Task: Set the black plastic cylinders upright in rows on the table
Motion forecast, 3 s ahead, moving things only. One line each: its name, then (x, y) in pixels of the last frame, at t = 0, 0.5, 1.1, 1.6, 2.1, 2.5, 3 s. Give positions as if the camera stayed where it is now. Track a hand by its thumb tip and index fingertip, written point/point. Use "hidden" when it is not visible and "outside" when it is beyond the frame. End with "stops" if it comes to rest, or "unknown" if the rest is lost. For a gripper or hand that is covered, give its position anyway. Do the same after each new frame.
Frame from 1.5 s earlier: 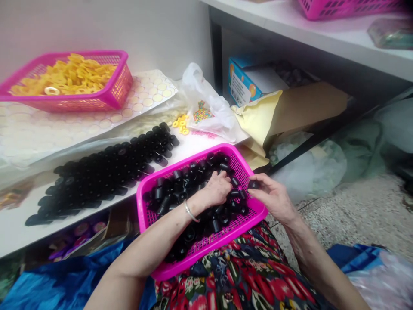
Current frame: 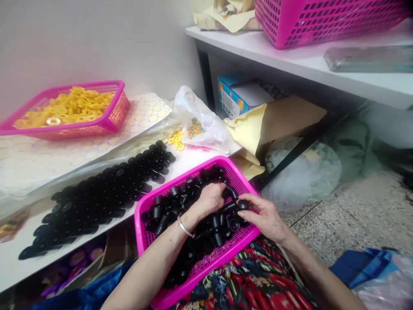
black plastic cylinder: hidden (230, 195) (228, 206) hidden hidden hidden hidden
left hand: (220, 198)/(225, 195) (231, 204)/(232, 198) (233, 221)/(231, 195) (221, 197)/(225, 189) (220, 193)/(222, 185) (219, 193)/(223, 187) (226, 184)/(227, 170)
right hand: (241, 212)/(237, 200) (242, 210)/(239, 198) (239, 202)/(237, 195) (235, 207)/(233, 199) (236, 212)/(235, 207) (241, 213)/(239, 207) (242, 208)/(238, 184)

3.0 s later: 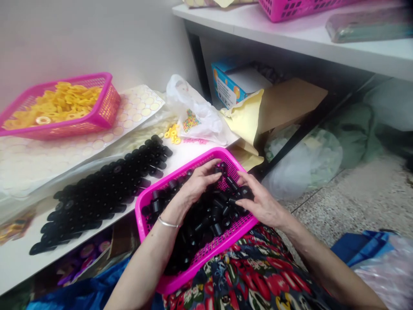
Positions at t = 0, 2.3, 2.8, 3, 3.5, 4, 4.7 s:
pink basket of black cylinders: (196, 215) (184, 227) (188, 232) (184, 234) (168, 245) stops
black plastic cylinder: (245, 192) (163, 146) stops
left hand: (222, 176)/(223, 163) (148, 233)/(146, 224) (152, 237)/(150, 224) (152, 239)/(150, 224) (168, 249)/(180, 236) (187, 248)/(188, 235) (192, 246)/(196, 234)
right hand: (239, 200)/(234, 176) (162, 142)/(153, 142) (178, 256)/(177, 252) (201, 234)/(190, 229) (207, 205)/(203, 206) (190, 231)/(185, 223) (187, 228)/(190, 215)

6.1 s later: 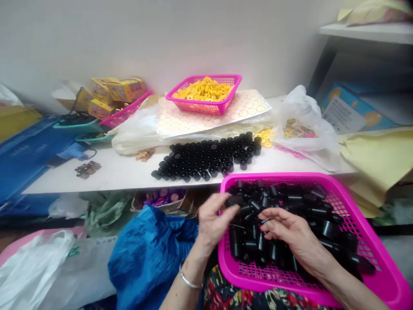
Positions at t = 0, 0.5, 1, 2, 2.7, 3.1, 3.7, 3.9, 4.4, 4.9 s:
black plastic cylinder: (234, 201) (188, 182) (258, 142) (261, 140) stops
black plastic cylinder: hidden hidden hidden hidden hidden (300, 224) (299, 223) (302, 223) (287, 225) (272, 160)
left hand: (235, 207)/(231, 195) (193, 183)/(185, 177) (258, 159)/(261, 159) unknown
right hand: (265, 222)/(262, 217) (272, 225)/(272, 229) (284, 227)/(285, 231) (271, 210)/(271, 211) (286, 214)/(281, 207) (290, 233)/(281, 211) (295, 229)/(295, 210) (296, 229)/(302, 212) (276, 236)/(275, 215) (274, 165)/(268, 158)

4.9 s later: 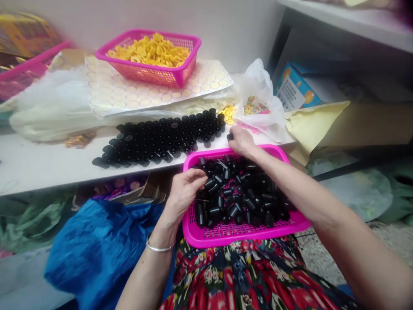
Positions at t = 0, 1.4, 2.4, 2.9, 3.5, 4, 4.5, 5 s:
black plastic cylinder: (230, 137) (220, 119) (220, 119) (220, 119) (220, 119) hidden hidden hidden
black plastic cylinder: hidden (228, 196) (220, 195) (232, 142) (228, 130) stops
left hand: (210, 179)/(208, 176) (217, 209)/(217, 194) (221, 198)/(216, 189) (211, 178)/(206, 166) (194, 200)/(199, 200) (201, 196)/(203, 192) (205, 220)/(208, 204) (207, 202)/(208, 200)
right hand: (233, 143)/(229, 137) (226, 205)/(224, 197) (220, 203)/(216, 199) (229, 148)/(229, 142) (233, 136)/(233, 129) (212, 190)/(208, 188) (219, 197)/(212, 193) (255, 199)/(248, 194)

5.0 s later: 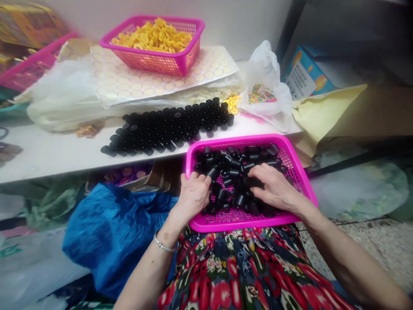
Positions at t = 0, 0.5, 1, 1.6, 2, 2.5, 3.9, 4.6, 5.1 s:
black plastic cylinder: hidden (208, 181) (222, 179) (231, 178) (237, 175) (242, 175) (258, 179) (254, 179) (249, 179)
black plastic cylinder: hidden hidden hidden hidden (254, 168) (260, 172) (286, 177) (278, 178) (276, 180)
left hand: (207, 190)/(208, 188) (212, 185)/(211, 174) (221, 180)/(219, 172) (231, 178)/(231, 172) (235, 174)/(235, 169) (241, 175)/(242, 170) (268, 187)/(263, 175) (265, 188)/(259, 179) (263, 186)/(259, 179)
right hand: (254, 187)/(248, 182) (262, 190)/(258, 179) (269, 183)/(270, 174) (262, 168)/(256, 166) (255, 174)/(250, 164) (260, 180)/(260, 162) (280, 185)/(279, 170) (276, 185)/(270, 169) (275, 188)/(268, 172)

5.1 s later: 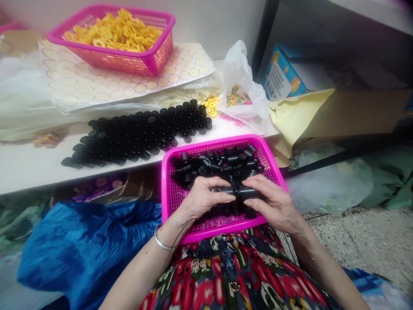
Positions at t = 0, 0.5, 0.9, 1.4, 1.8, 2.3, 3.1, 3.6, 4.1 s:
black plastic cylinder: (224, 191) (221, 188) (204, 188) (185, 187) (187, 179) (202, 170) (222, 172) (221, 173) (218, 175)
black plastic cylinder: (248, 193) (241, 189) (227, 176) (213, 119) hidden hidden hidden hidden hidden
black plastic cylinder: hidden hidden hidden hidden hidden hidden (235, 162) (244, 161) (236, 177)
left hand: (236, 199)/(234, 190) (237, 194)/(233, 181) (229, 178)/(222, 166) (193, 169)/(193, 170) (187, 164)/(192, 166) (198, 167)/(201, 162) (220, 168)/(225, 165) (217, 171)/(219, 168) (221, 172)/(220, 167)
right hand: (248, 200)/(240, 185) (237, 196)/(235, 181) (227, 180)/(222, 173) (210, 124)/(209, 122) (213, 122)/(210, 119) (241, 162)/(241, 160) (239, 163)/(242, 155) (241, 168)/(242, 154) (233, 182)/(227, 173)

